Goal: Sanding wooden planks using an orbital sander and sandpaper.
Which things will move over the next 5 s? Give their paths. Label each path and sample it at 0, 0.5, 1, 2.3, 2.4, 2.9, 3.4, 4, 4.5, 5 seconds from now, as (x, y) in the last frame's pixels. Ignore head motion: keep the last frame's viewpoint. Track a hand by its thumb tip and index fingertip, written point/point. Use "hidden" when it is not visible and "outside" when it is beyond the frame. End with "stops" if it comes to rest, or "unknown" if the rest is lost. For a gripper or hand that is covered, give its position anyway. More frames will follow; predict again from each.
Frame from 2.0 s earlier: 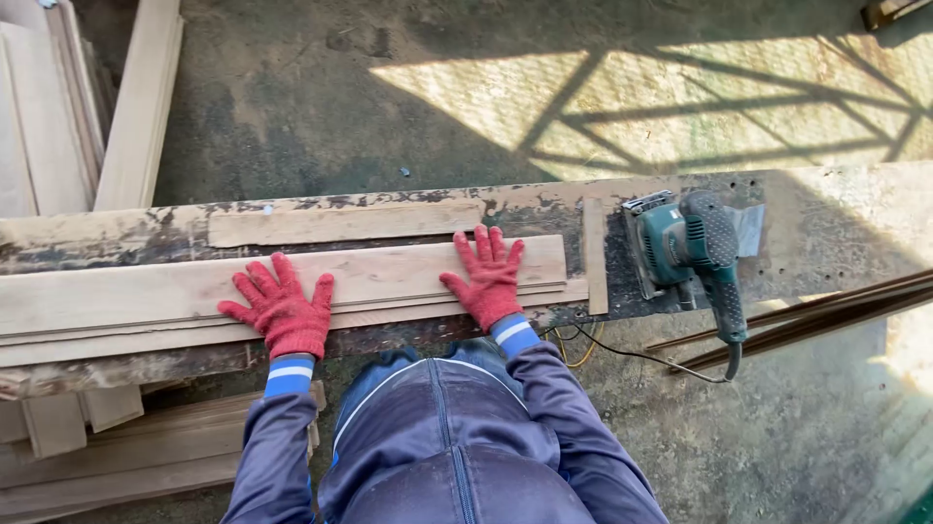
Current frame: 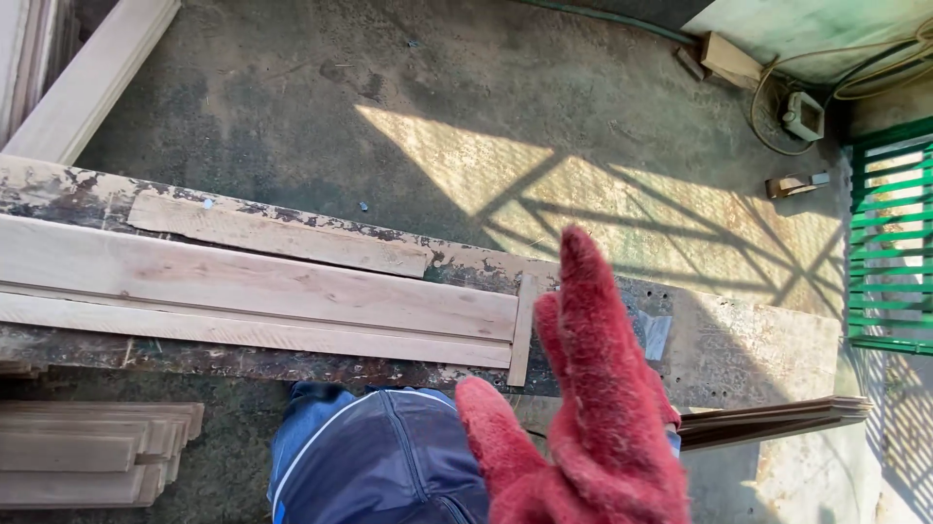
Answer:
teal orbital sander: hidden (593, 350) (594, 340) (309, 322) (266, 324) (119, 324) (77, 290) (28, 275) outside outside
right hand: (602, 394)/(612, 399) (599, 387)/(606, 393) (596, 375)/(601, 378) (351, 364)/(365, 352) (314, 360)/(331, 346) (181, 354)/(212, 339) (164, 319)/(198, 302) (59, 301)/(97, 283) outside/(23, 281) outside/(10, 284)

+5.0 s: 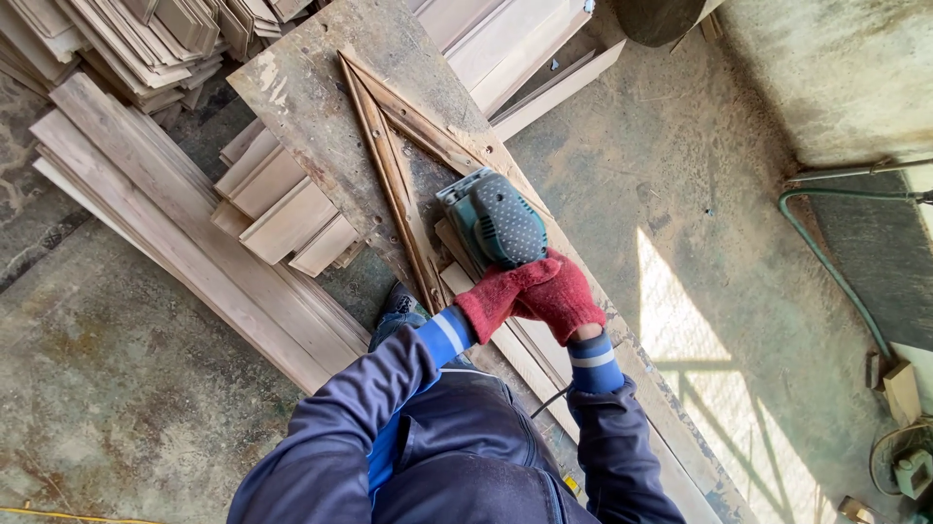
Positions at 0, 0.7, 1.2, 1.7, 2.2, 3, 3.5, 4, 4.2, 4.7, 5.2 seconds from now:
teal orbital sander: (496, 221) (563, 311) (594, 343) (529, 289) (511, 224) (504, 249) (596, 354) (665, 424) (655, 403) (587, 329) (515, 243)
left hand: (556, 270)/(536, 255) (604, 371)/(607, 379) (615, 401)/(613, 413) (569, 345)/(576, 345) (554, 276)/(556, 276) (560, 302)/(539, 288) (654, 414)/(611, 377) (682, 466)/(681, 483) (674, 455)/(673, 466) (628, 384)/(622, 383) (567, 289)/(555, 283)
right hand: (518, 267)/(522, 256) (570, 365)/(577, 369) (583, 393)/(588, 399) (540, 342)/(547, 333) (523, 275)/(533, 270) (538, 300)/(532, 284) (634, 413)/(625, 387) (677, 478)/(671, 479) (667, 461)/(662, 464) (607, 379)/(605, 379) (546, 292)/(544, 282)

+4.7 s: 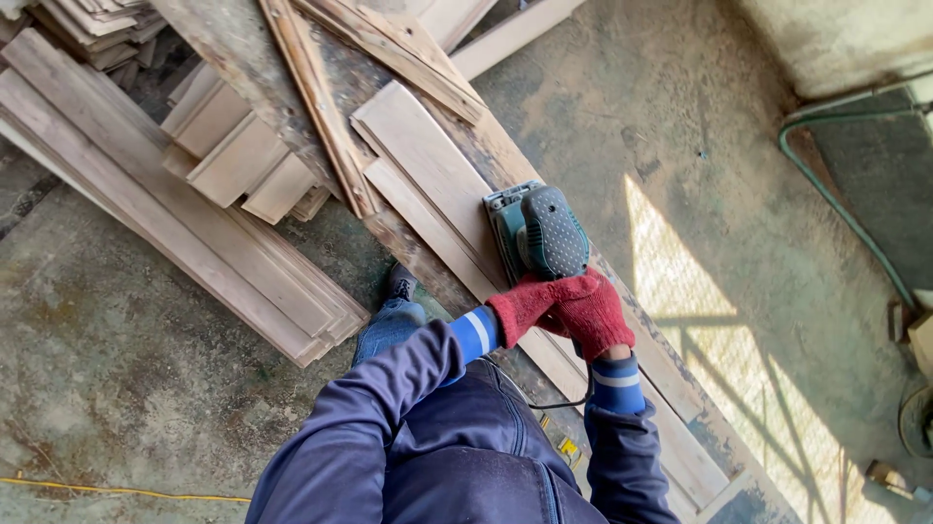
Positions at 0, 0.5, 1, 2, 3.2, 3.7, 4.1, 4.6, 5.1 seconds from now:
teal orbital sander: (539, 233) (445, 136) (441, 148) (663, 401) (597, 327) (673, 445) (653, 401) (591, 284) (535, 224)
left hand: (585, 286)/(585, 292) (500, 176)/(499, 184) (502, 189)/(502, 197) (715, 476)/(693, 466) (643, 422)/(632, 416) (702, 510)/(683, 517) (686, 462)/(671, 460) (680, 347)/(623, 325) (602, 267)/(575, 265)
right hand: (559, 278)/(562, 285) (477, 181)/(482, 179) (481, 192)/(482, 188) (665, 460)/(668, 449) (605, 383)/(596, 379) (674, 509)/(668, 501) (660, 461)/(660, 454) (603, 334)/(612, 327) (551, 274)/(564, 274)

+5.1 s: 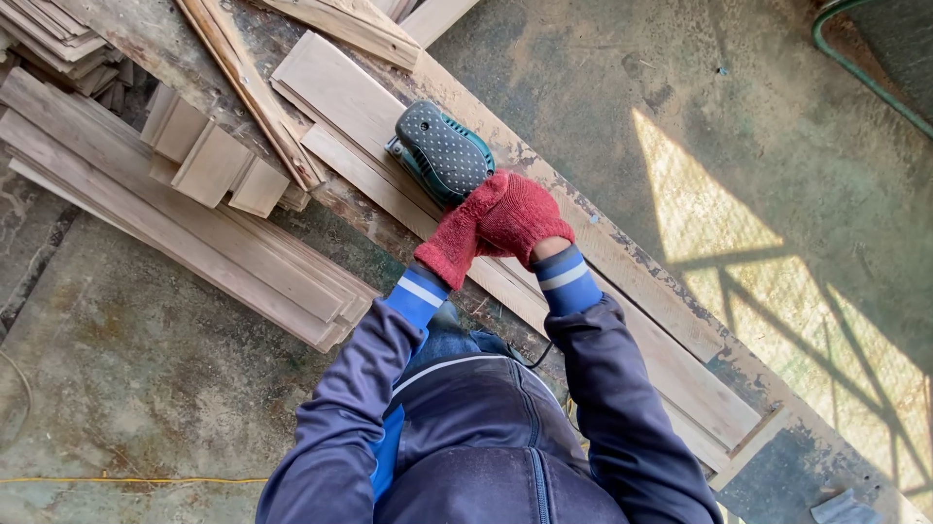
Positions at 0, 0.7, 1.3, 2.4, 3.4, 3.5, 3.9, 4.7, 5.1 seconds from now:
teal orbital sander: (442, 154) (573, 280) (687, 404) (675, 400) (689, 409) (669, 396) (713, 412) (746, 436) (775, 448)
left hand: (508, 181)/(502, 191) (631, 320)/(608, 303) (728, 451)/(710, 470) (728, 455)/(706, 472) (739, 470)/(718, 475) (716, 451)/(698, 455) (751, 481)/(729, 467) (768, 483)/(752, 500) outside
right hand: (466, 201)/(492, 202) (597, 337)/(615, 330) (710, 460)/(711, 461) (704, 457)/(690, 431) (723, 465)/(702, 442) (710, 453)/(687, 431) (739, 476)/(724, 448) (791, 504)/(776, 498) (776, 506)/(776, 501)

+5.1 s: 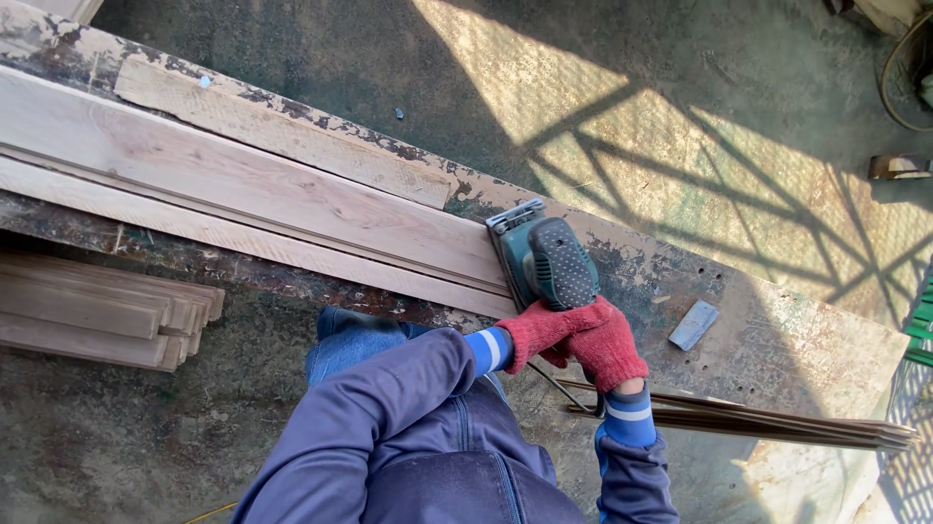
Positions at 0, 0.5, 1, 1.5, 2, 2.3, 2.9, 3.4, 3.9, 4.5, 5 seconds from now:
teal orbital sander: (544, 261) (460, 248) (481, 259) (548, 276) (476, 281) (540, 282) (484, 275) (422, 250) (296, 218) (101, 169) (97, 174)
left hand: (599, 314)/(587, 330) (529, 276)/(537, 303) (555, 285)/(560, 313) (531, 335)/(510, 350) (357, 290)/(371, 292) (329, 299)/(341, 299) (323, 310)/(337, 306) (308, 308)/(321, 304) (226, 287)/(240, 283) (207, 293)/(219, 291) (217, 300)/(230, 297)
right hand: (566, 318)/(574, 315) (505, 290)/(509, 284) (534, 298)/(528, 287) (572, 330)/(591, 315) (516, 333)/(534, 307) (562, 338)/(588, 321) (512, 327)/(538, 304) (446, 298)/(474, 276) (329, 269)/(358, 269) (158, 225)/(187, 224) (149, 230)/(175, 221)

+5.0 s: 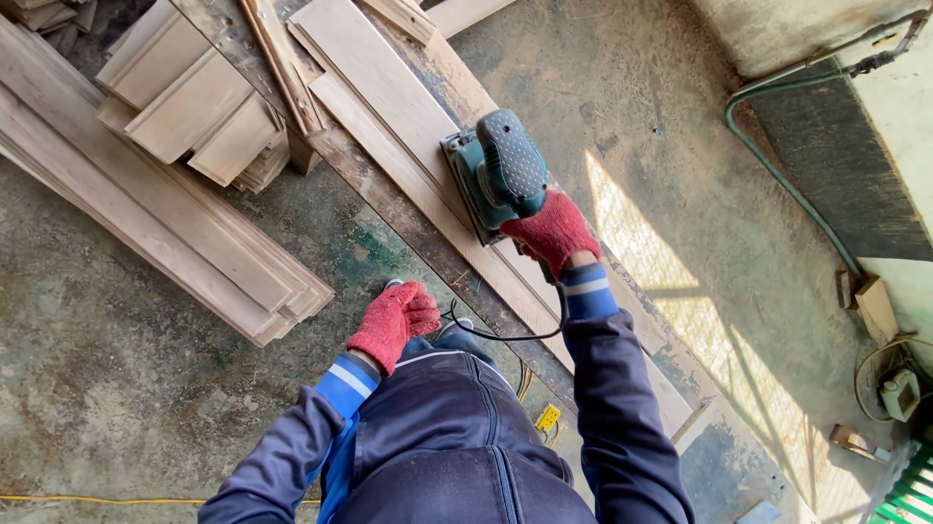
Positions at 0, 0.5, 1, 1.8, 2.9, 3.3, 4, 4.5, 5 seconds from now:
teal orbital sander: (497, 175) (591, 269) (648, 334) (517, 212) (522, 192) (599, 293) (717, 423) (673, 382) (614, 293)
left hand: (412, 286)/(419, 289) (470, 295)/(473, 301) (486, 304)/(487, 307) (425, 297)/(433, 300) (431, 292)/(438, 297) (503, 322)/(506, 324) (556, 353)/(554, 356) (543, 348)/(543, 352) (510, 344)/(514, 343)
right hand: (500, 229)/(516, 232) (588, 313)/(602, 329) (639, 382)/(653, 397) (518, 262)/(539, 279) (524, 246)/(538, 258) (599, 329)/(616, 344) (700, 469)/(721, 485) (680, 431)/(693, 431) (626, 344)/(638, 327)

